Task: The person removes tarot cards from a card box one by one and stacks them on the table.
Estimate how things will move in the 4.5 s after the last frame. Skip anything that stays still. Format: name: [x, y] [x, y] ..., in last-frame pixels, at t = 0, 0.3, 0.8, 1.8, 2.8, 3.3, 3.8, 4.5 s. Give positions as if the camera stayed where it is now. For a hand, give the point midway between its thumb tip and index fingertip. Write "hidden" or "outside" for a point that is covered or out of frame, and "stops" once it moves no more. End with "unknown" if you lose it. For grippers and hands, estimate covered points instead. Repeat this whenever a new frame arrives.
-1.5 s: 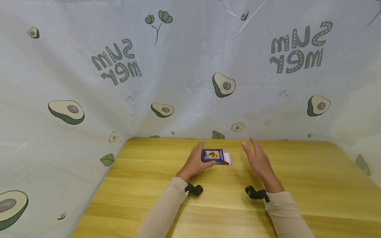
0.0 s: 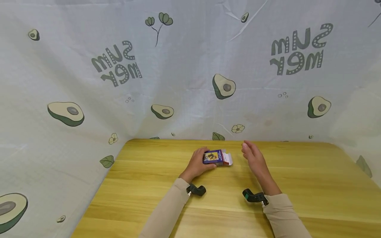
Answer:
right hand: [253, 142] [248, 142] [242, 141] [231, 148] [226, 157] [227, 158] [229, 159] [236, 157]

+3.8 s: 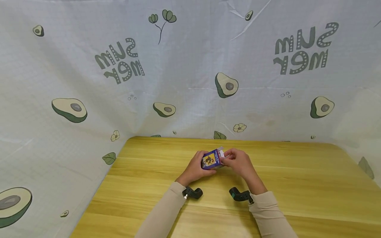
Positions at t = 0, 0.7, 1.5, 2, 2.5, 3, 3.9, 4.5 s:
colorful tarot card: hidden [225, 156] [233, 154] [240, 152] [246, 153] [251, 158] [253, 168] [253, 171]
right hand: [231, 158] [237, 156] [253, 152] [260, 149] [265, 147] [267, 149] [264, 158] [264, 161]

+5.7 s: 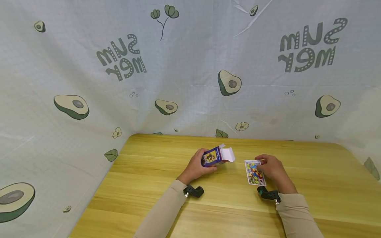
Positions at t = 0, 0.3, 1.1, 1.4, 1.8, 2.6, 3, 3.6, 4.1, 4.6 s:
right hand: [265, 165] [265, 164] [265, 164] [264, 160] [257, 153] [244, 148] [239, 150] [234, 154] [232, 156] [232, 157]

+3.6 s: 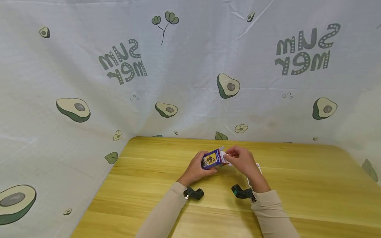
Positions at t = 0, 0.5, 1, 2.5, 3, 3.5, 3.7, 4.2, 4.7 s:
white tarot card with blue strip: hidden hidden hidden [225, 156] [228, 154] [230, 153] [232, 153] [236, 151] [241, 150]
right hand: [233, 156] [231, 158] [231, 158] [235, 156] [241, 152] [247, 150] [249, 150] [256, 149] [261, 148]

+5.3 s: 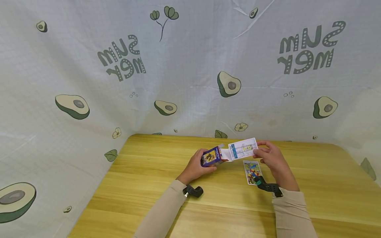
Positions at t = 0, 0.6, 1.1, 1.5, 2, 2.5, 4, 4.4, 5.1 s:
white tarot card with blue strip: [243, 149] [246, 148] [251, 151] [250, 156] [253, 161] [256, 167] [255, 171] stops
right hand: [263, 147] [265, 147] [267, 149] [268, 150] [268, 152] [268, 157] [267, 163] stops

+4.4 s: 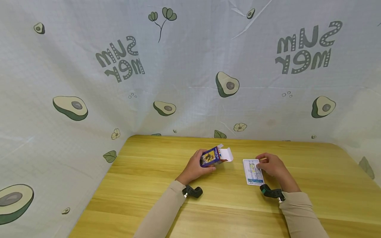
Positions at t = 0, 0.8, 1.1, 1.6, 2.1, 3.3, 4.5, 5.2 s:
right hand: [266, 163] [265, 164] [265, 165] [265, 165] [265, 166] [261, 155] [245, 145] [238, 146]

